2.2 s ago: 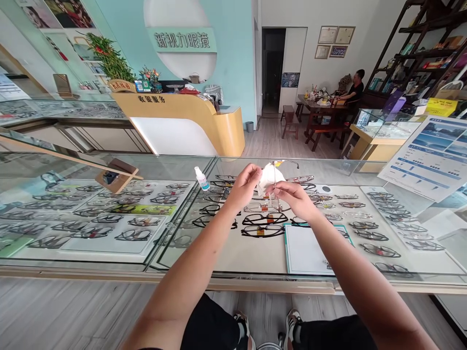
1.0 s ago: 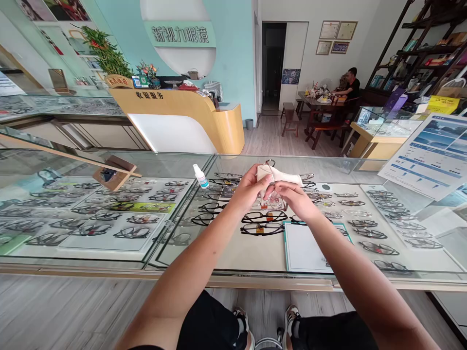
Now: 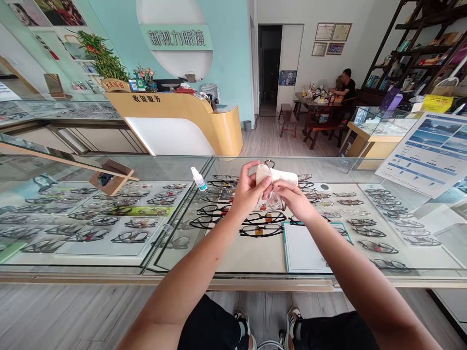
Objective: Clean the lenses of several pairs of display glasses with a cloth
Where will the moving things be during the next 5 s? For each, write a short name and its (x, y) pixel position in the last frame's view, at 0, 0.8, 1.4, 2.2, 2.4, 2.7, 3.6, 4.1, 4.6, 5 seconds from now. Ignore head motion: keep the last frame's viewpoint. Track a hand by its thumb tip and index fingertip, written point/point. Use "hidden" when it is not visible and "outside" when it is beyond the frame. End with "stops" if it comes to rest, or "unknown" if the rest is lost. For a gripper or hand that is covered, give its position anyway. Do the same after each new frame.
white cleaning cloth: (271, 176) (270, 179) (268, 181) (266, 181) (267, 183) (267, 182) (268, 177) (268, 177) (266, 186) (269, 177)
left hand: (274, 177)/(263, 165) (277, 181)/(271, 182) (264, 176)/(267, 181) (272, 178)/(267, 182) (264, 170)/(262, 184) (264, 172)/(265, 180) (277, 181)/(267, 177) (278, 184)/(269, 178) (261, 169)/(258, 184) (259, 167)/(262, 175)
right hand: (272, 187)/(269, 196) (271, 188)/(267, 203) (274, 184)/(269, 199) (269, 189)/(265, 206) (268, 189)/(264, 207) (272, 186)/(266, 203) (273, 184)/(267, 200) (273, 184)/(267, 200) (267, 189)/(262, 207) (279, 178)/(269, 193)

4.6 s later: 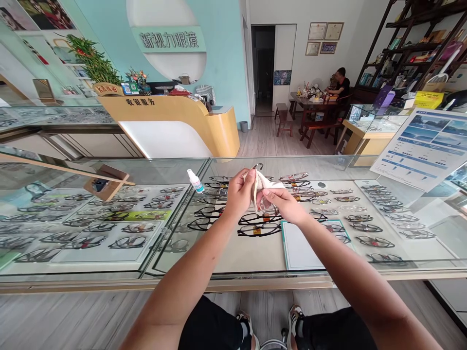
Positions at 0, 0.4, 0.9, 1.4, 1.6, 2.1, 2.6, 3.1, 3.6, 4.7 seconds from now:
white cleaning cloth: (262, 186) (265, 177) (272, 189) (269, 200) (269, 199) (274, 194) (274, 191) (271, 198) (277, 198) (271, 198)
thin metal-framed glasses with yellow tag: (264, 189) (269, 185) (276, 175) (271, 177) (272, 177) (275, 176) (277, 175) (274, 177) (276, 176) (272, 174)
left hand: (256, 169)/(255, 184) (254, 168)/(259, 175) (271, 179)/(274, 187) (276, 184)/(277, 187) (277, 185)/(278, 186) (283, 198)/(283, 185) (285, 192)/(282, 183) (274, 181)/(275, 183) (276, 183)/(281, 185) (274, 182)/(274, 185)
right hand: (263, 189)/(259, 206) (274, 177)/(265, 192) (282, 172)/(267, 178) (275, 180)/(260, 186) (275, 181)/(260, 187) (279, 175)/(267, 182) (281, 173)/(268, 178) (273, 179)/(260, 182) (280, 173)/(270, 181) (273, 188)/(261, 176)

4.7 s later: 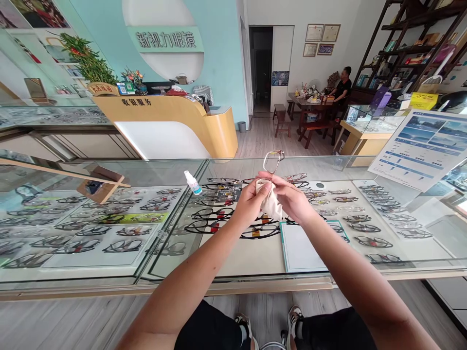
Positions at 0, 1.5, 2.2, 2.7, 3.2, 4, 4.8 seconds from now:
white cleaning cloth: (270, 199) (275, 199) (271, 203) (273, 199) (270, 199) (240, 181) (245, 185)
thin metal-framed glasses with yellow tag: (271, 175) (276, 177) (274, 179) (276, 176) (275, 177) (278, 167) (271, 177)
left hand: (272, 183)/(272, 187) (273, 183)/(279, 185) (277, 185)/(275, 188) (279, 192)/(278, 190) (268, 178)/(269, 190) (262, 177)/(248, 180) (266, 184)/(251, 162)
right hand: (272, 189)/(259, 177) (275, 178)/(262, 180) (273, 180)/(258, 181) (276, 177)/(263, 176) (273, 180)/(261, 180) (282, 173)/(272, 181) (282, 179)/(279, 172)

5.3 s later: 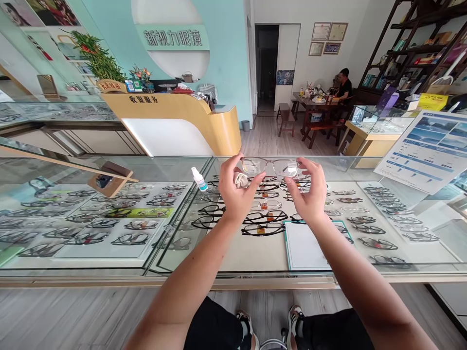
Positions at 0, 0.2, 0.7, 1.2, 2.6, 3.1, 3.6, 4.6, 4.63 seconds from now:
right hand: (287, 179)/(297, 158) (288, 178)/(298, 158) (290, 176)/(299, 156) (292, 175)/(300, 152) (289, 176)/(303, 154) (292, 177)/(305, 155) (290, 177)/(306, 155) (290, 175)/(301, 154) (290, 175)/(301, 154)

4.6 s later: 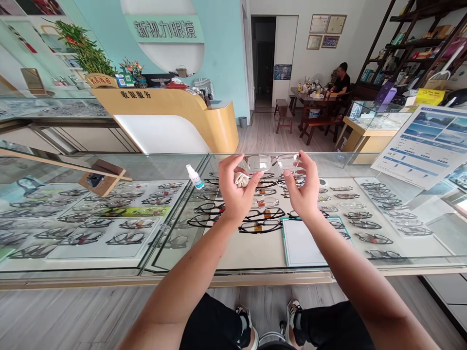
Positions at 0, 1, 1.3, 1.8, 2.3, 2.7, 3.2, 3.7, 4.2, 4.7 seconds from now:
thin metal-framed glasses with yellow tag: (273, 162) (273, 162) (272, 162) (272, 162) (272, 163) (273, 162) (273, 161) (265, 160) (258, 159) (259, 162)
left hand: (261, 173)/(244, 156) (261, 173)/(244, 156) (261, 173)/(244, 156) (262, 173)/(244, 156) (261, 173)/(243, 156) (261, 173)/(244, 155) (261, 172)/(244, 156) (259, 169)/(239, 152) (255, 167)/(230, 150) (258, 169)/(231, 153)
right hand: (287, 172)/(298, 150) (287, 172)/(298, 150) (287, 172)/(298, 150) (287, 172)/(298, 149) (288, 172)/(299, 149) (288, 172)/(298, 149) (288, 172)/(299, 149) (280, 178)/(295, 150) (274, 183)/(287, 151) (282, 176)/(284, 152)

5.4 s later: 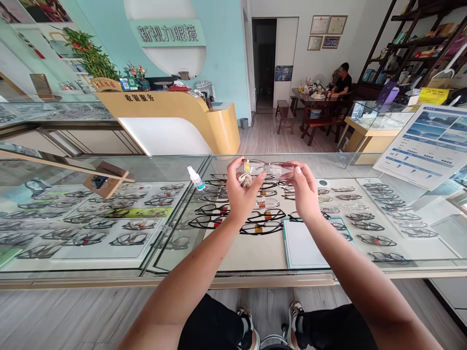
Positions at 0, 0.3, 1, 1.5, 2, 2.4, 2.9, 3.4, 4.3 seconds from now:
white cleaning cloth: (246, 180) (247, 180) (254, 183) (254, 182) (259, 186) (250, 180) (277, 175) hidden hidden
thin metal-framed glasses with yellow tag: (267, 169) (267, 170) (275, 175) (274, 178) (275, 171) (264, 167) (294, 179) (307, 196) hidden
glass display case lid: (267, 205) (267, 205) (267, 205) (267, 205) (267, 205) (267, 205) (285, 163) (290, 163) (291, 164)
left hand: (264, 174)/(244, 159) (266, 175)/(246, 160) (274, 182)/(258, 160) (278, 186)/(263, 161) (278, 180)/(275, 181) (270, 173)/(266, 176) (292, 179)/(288, 180) (301, 200)/(299, 202) (297, 192)/(295, 191)
right hand: (294, 166)/(285, 166) (297, 167)/(285, 166) (281, 174)/(278, 178) (280, 178)/(279, 184) (278, 178)/(273, 179) (273, 186)/(264, 176) (345, 142)/(347, 165) (346, 144)/(347, 164) (328, 147)/(334, 166)

